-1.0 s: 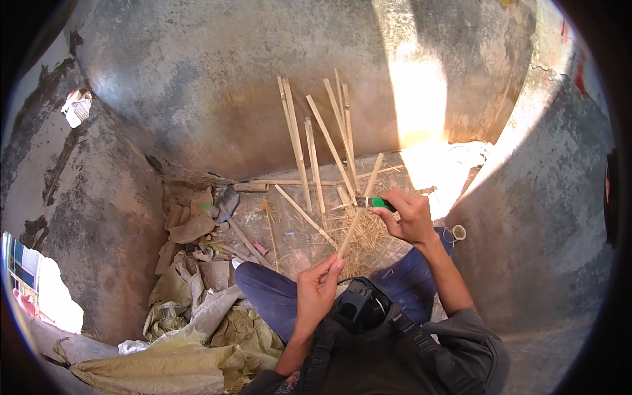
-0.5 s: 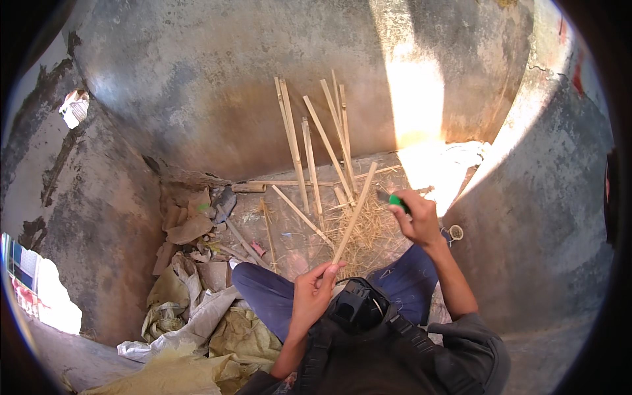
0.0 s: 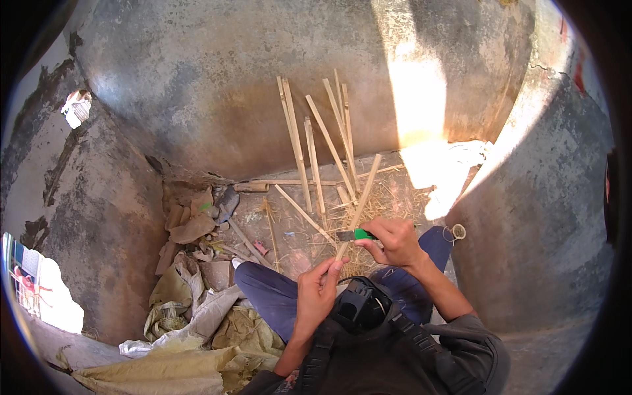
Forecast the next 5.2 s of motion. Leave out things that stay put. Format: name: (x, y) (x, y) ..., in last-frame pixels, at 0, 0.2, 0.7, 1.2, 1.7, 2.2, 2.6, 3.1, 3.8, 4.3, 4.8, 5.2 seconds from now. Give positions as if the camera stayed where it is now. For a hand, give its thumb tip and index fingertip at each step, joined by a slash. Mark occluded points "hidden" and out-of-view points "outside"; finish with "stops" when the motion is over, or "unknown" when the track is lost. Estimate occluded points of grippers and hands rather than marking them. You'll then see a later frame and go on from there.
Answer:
long bamboo strip: (360, 207) (358, 208) (362, 225) (367, 209) (368, 202) (367, 220) (363, 200) (368, 201) (370, 210) (376, 212) (376, 191) (376, 183)
green utility knife: (361, 234) (367, 220) (425, 158) (361, 244) (360, 243) (434, 161) (360, 249) (355, 254) (394, 217) (397, 209) (368, 244) (357, 253)
left hand: (338, 263)/(345, 258) (337, 264)/(342, 260) (337, 277)/(343, 270) (338, 266)/(339, 256) (341, 264)/(341, 252) (336, 277)/(334, 267) (342, 265)/(335, 256) (344, 264)/(341, 257) (343, 268)/(342, 260) (347, 277)/(348, 266) (341, 269)/(348, 262) (343, 264)/(346, 270)
right hand: (357, 242)/(363, 230) (362, 226)/(371, 214) (423, 157)/(419, 163) (356, 252)/(361, 240) (355, 253)/(361, 239) (425, 161)/(426, 162) (354, 258)/(359, 245) (350, 262)/(356, 249) (384, 221)/(388, 212) (374, 215)/(369, 219) (366, 249)/(367, 239) (352, 262)/(359, 246)

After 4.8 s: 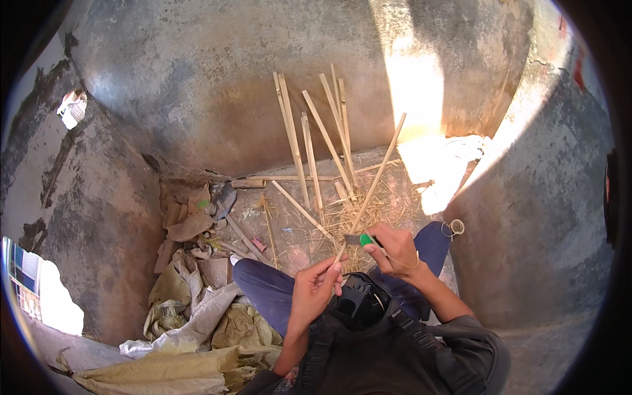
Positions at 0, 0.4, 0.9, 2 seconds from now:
long bamboo strip: (373, 187) (374, 179) (362, 183) (355, 195)
green utility knife: (366, 240) (355, 249) (361, 220) (396, 213)
left hand: (339, 266)/(346, 258) (341, 261)/(344, 266) (332, 262)/(332, 252) (325, 261)/(325, 251)
right hand: (364, 245)/(365, 235) (351, 258)/(357, 242) (358, 225)/(365, 214) (382, 220)/(400, 218)

